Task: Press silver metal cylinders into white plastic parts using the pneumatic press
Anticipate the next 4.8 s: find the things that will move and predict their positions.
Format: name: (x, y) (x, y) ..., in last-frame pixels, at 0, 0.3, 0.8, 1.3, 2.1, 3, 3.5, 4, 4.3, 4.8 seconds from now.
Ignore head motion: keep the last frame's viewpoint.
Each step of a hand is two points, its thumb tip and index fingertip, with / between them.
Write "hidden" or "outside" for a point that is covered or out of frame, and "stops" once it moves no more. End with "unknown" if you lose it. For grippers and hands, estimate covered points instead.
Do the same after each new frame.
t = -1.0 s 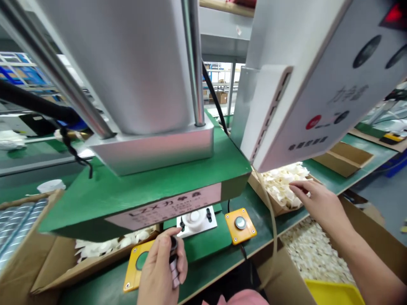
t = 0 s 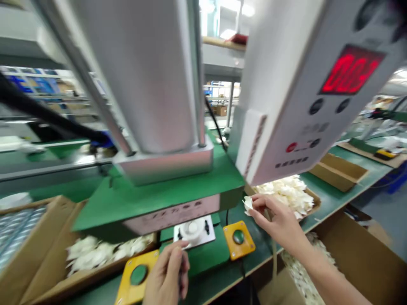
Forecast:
stack of silver metal cylinders: hidden hidden hidden hidden (165, 295) (180, 256) (146, 302) outside hidden hidden
white plastic part: (249, 205) (193, 227) (192, 233) (192, 233) (199, 224) hidden hidden hidden hidden hidden
right hand: (255, 210)/(256, 210) (204, 228)/(198, 221) (216, 241)/(207, 223) (245, 250)/(237, 238) (189, 228)/(187, 226) (275, 204)/(279, 208) (199, 227)/(198, 228) (198, 232)/(198, 237) (243, 243)/(239, 233) (242, 248)/(236, 231)

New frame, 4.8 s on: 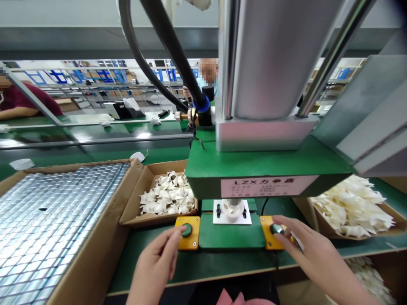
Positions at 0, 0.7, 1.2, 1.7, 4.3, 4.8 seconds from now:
white plastic part: (233, 208) (258, 210) hidden hidden hidden hidden
right hand: (281, 237)/(274, 220) (260, 209)/(252, 202) (330, 177)/(330, 178) (327, 187)/(324, 185) unknown

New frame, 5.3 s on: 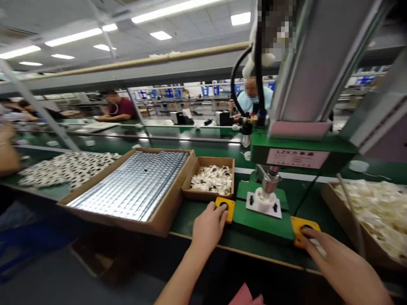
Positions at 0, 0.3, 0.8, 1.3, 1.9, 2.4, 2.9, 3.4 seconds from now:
stack of silver metal cylinders: hidden (212, 220) (219, 235) (215, 235) (262, 188) hidden hidden hidden
white plastic part: (265, 197) (265, 197) (254, 199) hidden hidden hidden hidden hidden
left hand: (225, 212)/(229, 206) (217, 201)/(221, 196) (222, 236)/(219, 213) (216, 214)/(222, 213) (275, 192)/(264, 178) (275, 176)/(272, 177) (267, 183)/(262, 181) (244, 195)/(243, 194)
right hand: (315, 248)/(305, 240) (295, 215)/(294, 201) (246, 197)/(245, 189) (228, 178)/(226, 172) (303, 240)/(293, 232) (322, 244)/(310, 236) (399, 204)/(385, 193) (391, 203)/(381, 194)

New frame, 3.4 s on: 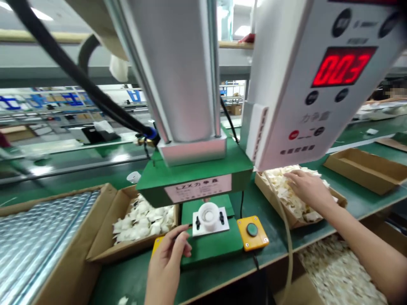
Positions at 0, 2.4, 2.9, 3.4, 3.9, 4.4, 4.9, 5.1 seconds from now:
right hand: (292, 181)/(287, 175) (252, 233)/(249, 228) (248, 236)/(246, 228) (201, 212)/(199, 208) (286, 184)/(289, 190) (284, 192)/(291, 193) (214, 216)/(215, 217) (215, 216)/(217, 222)

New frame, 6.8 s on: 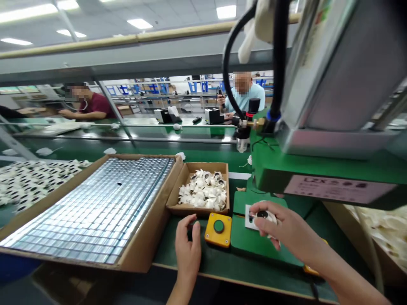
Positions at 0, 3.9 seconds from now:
left hand: (196, 224)/(195, 216) (282, 283)/(287, 291)
right hand: (255, 214)/(251, 211) (281, 284)/(265, 268)

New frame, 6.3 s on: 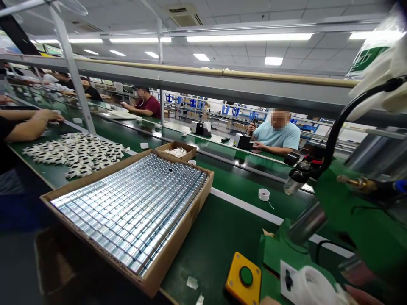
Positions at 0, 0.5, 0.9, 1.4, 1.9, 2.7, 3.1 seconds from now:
stack of silver metal cylinders: hidden hidden outside (255, 299) (241, 282) outside (351, 299)

